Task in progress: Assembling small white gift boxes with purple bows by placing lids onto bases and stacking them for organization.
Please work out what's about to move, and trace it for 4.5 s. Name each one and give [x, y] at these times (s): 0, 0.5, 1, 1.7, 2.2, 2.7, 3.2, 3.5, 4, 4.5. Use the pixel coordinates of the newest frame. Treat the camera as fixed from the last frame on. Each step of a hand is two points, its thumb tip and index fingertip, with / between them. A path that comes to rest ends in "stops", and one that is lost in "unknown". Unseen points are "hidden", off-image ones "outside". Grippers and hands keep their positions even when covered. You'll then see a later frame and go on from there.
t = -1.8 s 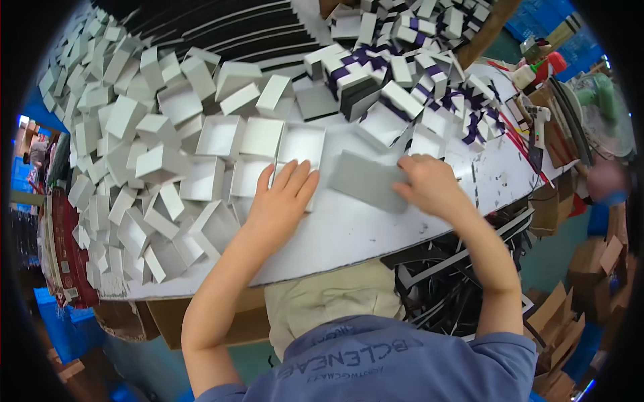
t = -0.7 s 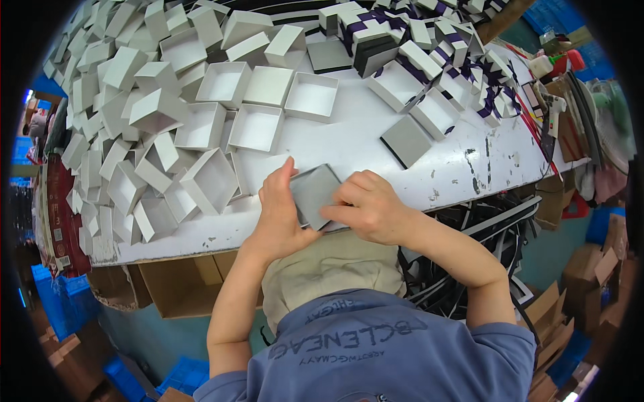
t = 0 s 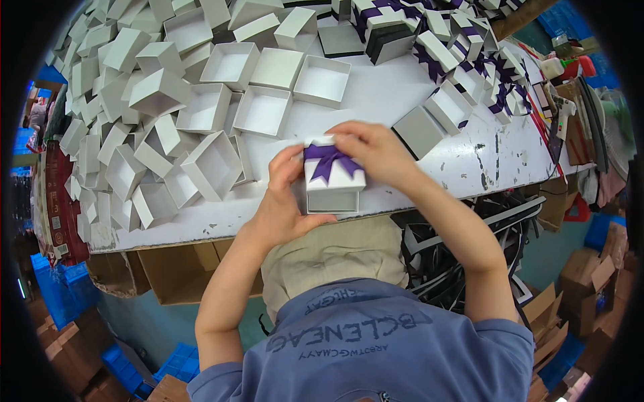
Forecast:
white box base: [332, 199] [316, 192] [327, 190] [323, 184] [323, 187] [328, 183] [322, 184] [328, 175] [322, 195] [323, 213]
grey foam pad: [332, 201] [329, 194] [327, 188] hidden hidden hidden hidden hidden hidden hidden
grey foam pad: [418, 132] [418, 132] [418, 132] [418, 132] [488, 206] hidden hidden hidden hidden hidden
white lid with purple bow: [334, 164] [348, 171] [419, 70] [419, 70] [419, 70] [419, 70] [419, 70] [419, 70] [338, 159] [323, 196]
grey foam pad: hidden hidden hidden hidden hidden [388, 46] [342, 170] [326, 177] [322, 198] hidden
left hand: [333, 218]/[307, 154] [334, 216]/[297, 141] [331, 221]/[283, 144] [322, 214]/[284, 144] [323, 216]/[293, 151] [329, 213]/[301, 151] [340, 207]/[293, 134] [339, 210]/[329, 155] [328, 219]/[296, 161] [325, 222]/[322, 158]
right hand: [340, 138]/[334, 133] [350, 193]/[361, 120] [341, 196]/[344, 174] [518, 235]/[534, 236] [489, 221]/[495, 203] [402, 67]/[394, 48] [357, 143]/[367, 141] [352, 149]/[359, 137] [341, 125]/[334, 131] [333, 183]/[324, 157]

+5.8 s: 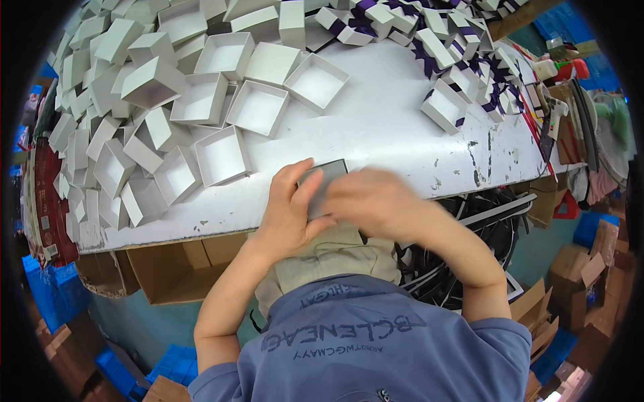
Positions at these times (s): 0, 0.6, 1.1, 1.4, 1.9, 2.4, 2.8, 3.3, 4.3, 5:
white box base: [322, 191] [319, 209] [320, 231] hidden hidden hidden hidden hidden hidden hidden
white lid with purple bow: [445, 106] [321, 183] [316, 210] [209, 253] hidden hidden hidden hidden hidden hidden
white box base: [221, 156] [221, 156] [221, 156] [221, 156] [288, 194] [287, 197] [271, 185] [274, 221] [193, 266] hidden
grey foam pad: [318, 36] [318, 36] [318, 36] [324, 29] [336, 43] [306, 167] [277, 181] [286, 218] hidden hidden
white lid with purple bow: hidden hidden hidden hidden hidden [387, 80] [389, 77] [293, 183] [194, 256] hidden
white box base: hidden hidden [290, 25] [290, 25] [290, 25] [350, 111] [371, 100] stops
white lid with purple bow: hidden hidden hidden hidden hidden hidden hidden [405, 86] [374, 71] [339, 56]
left hand: [333, 219]/[311, 165] [327, 221]/[293, 148] [311, 235]/[301, 192] [236, 272]/[183, 263] [292, 216]/[287, 203] [314, 199]/[273, 142] [290, 214]/[298, 186] [301, 232]/[246, 173] [222, 273]/[174, 270] unknown
right hand: [352, 211]/[344, 202] [324, 164]/[320, 147] [324, 133]/[321, 113] [329, 44]/[324, 38] [345, 53]/[341, 48] [325, 207]/[313, 201] [398, 96]/[398, 78] [302, 149]/[293, 145] [372, 99]/[378, 77] unknown

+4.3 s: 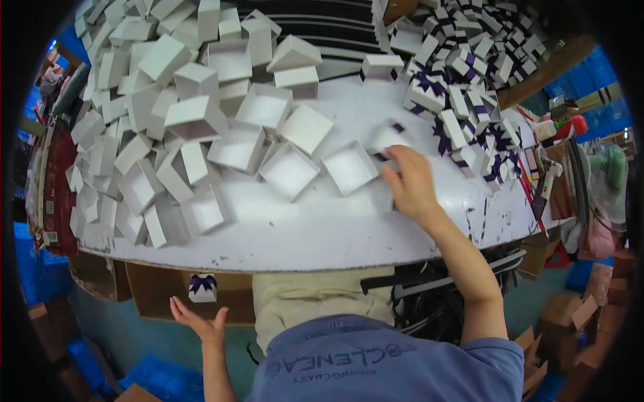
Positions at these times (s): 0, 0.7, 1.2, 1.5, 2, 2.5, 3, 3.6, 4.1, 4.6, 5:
white box base: [350, 168] [350, 168] [350, 168] [350, 168] [350, 168] [342, 214] [304, 235] [294, 242] [307, 268] hidden hidden
white box base: [290, 171] [290, 171] [290, 171] [290, 171] [290, 171] [290, 171] [290, 171] [290, 171] [290, 171] [290, 171] [298, 200]
stack of grey foam pads: hidden hidden outside [394, 70] [388, 91] [379, 102] stops
grey foam pad: hidden hidden hidden hidden [391, 84] [356, 191] [306, 231] [295, 241] hidden hidden hidden
white lid with purple bow: [390, 143] [363, 127] [363, 127] [363, 127] [363, 127] [363, 127] [353, 125] [341, 165] [306, 252] [206, 284] hidden
grey foam pad: hidden hidden hidden hidden hidden hidden hidden hidden hidden [390, 75] [303, 187]

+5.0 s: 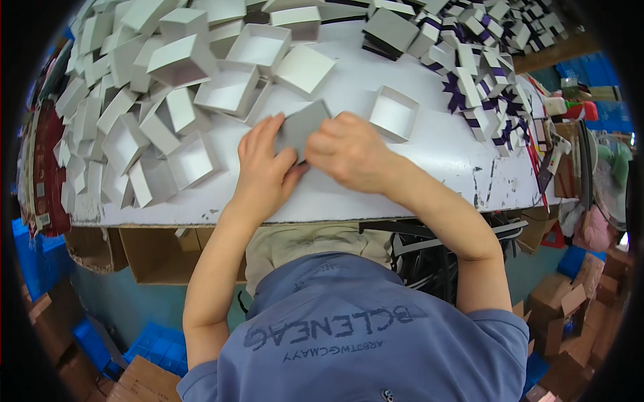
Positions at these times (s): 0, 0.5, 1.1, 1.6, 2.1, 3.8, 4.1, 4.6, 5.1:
white box base: [297, 141] [302, 173] [295, 186] [301, 209] [188, 250] hidden hidden hidden hidden
white box base: [393, 113] [393, 113] [393, 113] [393, 113] [393, 113] [318, 190] [318, 198] hidden hidden
white box base: [191, 161] [191, 161] [191, 161] [191, 161] [191, 161] [191, 161] [191, 161] [195, 154] [310, 196]
stack of grey foam pads: [389, 34] [389, 34] [389, 34] [389, 34] [383, 32] [346, 60] stops
grey foam pad: [303, 129] [299, 172] [295, 186] hidden hidden hidden hidden hidden hidden
white lid with purple bow: hidden [471, 94] [392, 103] [301, 188] [186, 241] hidden hidden hidden hidden
white lid with purple bow: hidden hidden hidden hidden hidden [321, 165] [318, 178] [157, 239] hidden
grey foam pad: hidden hidden hidden hidden hidden hidden hidden [353, 44] [313, 191]
left hand: [298, 168]/[291, 147] [307, 212]/[316, 178] [296, 212]/[292, 171] [294, 212]/[296, 161] [214, 257]/[168, 252] [324, 209]/[293, 127] [319, 204]/[318, 142] [208, 209]/[186, 168] [317, 221]/[306, 181]
right hand: [322, 162]/[314, 154] [462, 97]/[481, 89] [398, 113]/[410, 72] [302, 222]/[301, 153] [387, 41]/[391, 25] [312, 139]/[314, 137] [320, 160]/[318, 146] [358, 58]/[357, 49] [329, 217]/[318, 209]

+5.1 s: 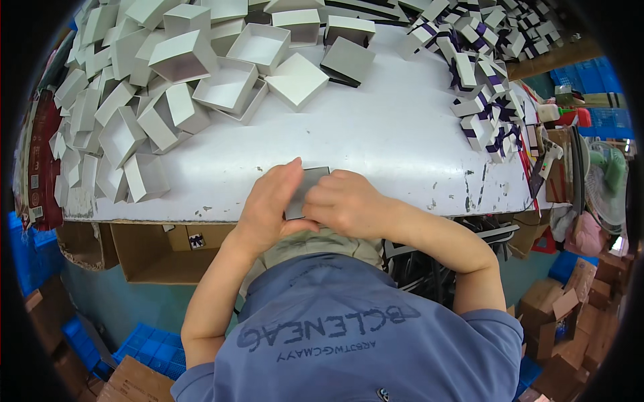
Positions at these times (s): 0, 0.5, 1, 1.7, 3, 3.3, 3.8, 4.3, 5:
white box base: [305, 196] [286, 194] [317, 204] [185, 216] stops
white box base: [225, 84] [225, 84] [225, 84] [253, 95] [316, 205] [302, 210] hidden hidden hidden
white box base: [249, 105] [249, 105] [249, 105] [249, 105] [249, 105] [249, 105] [250, 101] [316, 186] [309, 200]
grey foam pad: [307, 191] [287, 194] hidden hidden hidden hidden hidden hidden hidden
white lid with purple bow: hidden [425, 47] [317, 182] [181, 203] stops
white lid with purple bow: hidden hidden hidden hidden [315, 186] [300, 192] hidden hidden hidden
grey and black foam pad: hidden hidden hidden hidden [347, 61] [347, 61] [361, 37] [314, 184] hidden
left hand: [310, 221]/[301, 182] [290, 220]/[299, 185] [308, 212]/[316, 156] [250, 123]/[238, 120] [312, 215]/[312, 153] [288, 223]/[284, 167] [255, 137]/[243, 125] [308, 220]/[320, 179] [318, 210]/[297, 150]
right hand: [323, 218]/[312, 209] [418, 71]/[439, 47] [338, 207]/[322, 176] [376, 57]/[374, 50] [322, 167]/[315, 153] [326, 138]/[321, 125] [372, 55]/[370, 52] [345, 194]/[342, 175] [333, 189]/[294, 127]

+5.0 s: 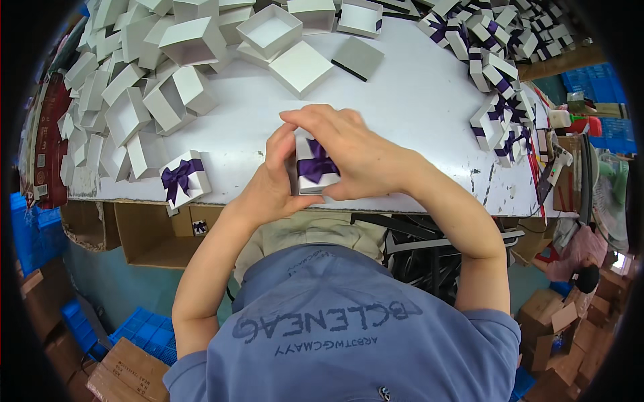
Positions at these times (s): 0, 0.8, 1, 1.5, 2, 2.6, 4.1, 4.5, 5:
white box base: [307, 185] [228, 185] [224, 186] [216, 190] [216, 190] [216, 190] hidden hidden hidden
white box base: [301, 68] [301, 68] [304, 74] [329, 153] [315, 160] [328, 180] hidden hidden hidden
stack of grey foam pads: [357, 58] [360, 60] [350, 85] [356, 139] [315, 159] hidden hidden hidden hidden
white lid with purple bow: [318, 161] [227, 166] [212, 170] [212, 170] [212, 170] [212, 170] hidden hidden hidden
white lid with purple bow: hidden [489, 128] [489, 128] [489, 128] [491, 135] [326, 160] hidden hidden hidden
left hand: [319, 199]/[299, 134] [238, 191]/[215, 137] [309, 115]/[301, 60] [330, 183]/[308, 119] [311, 195]/[331, 169] [327, 190]/[329, 128] [220, 159]/[173, 104] unknown
right hand: [334, 177]/[296, 111] [352, 92]/[364, 63] [351, 106]/[360, 90] [373, 174]/[359, 158] [468, 129]/[478, 123] [342, 150]/[339, 129] unknown

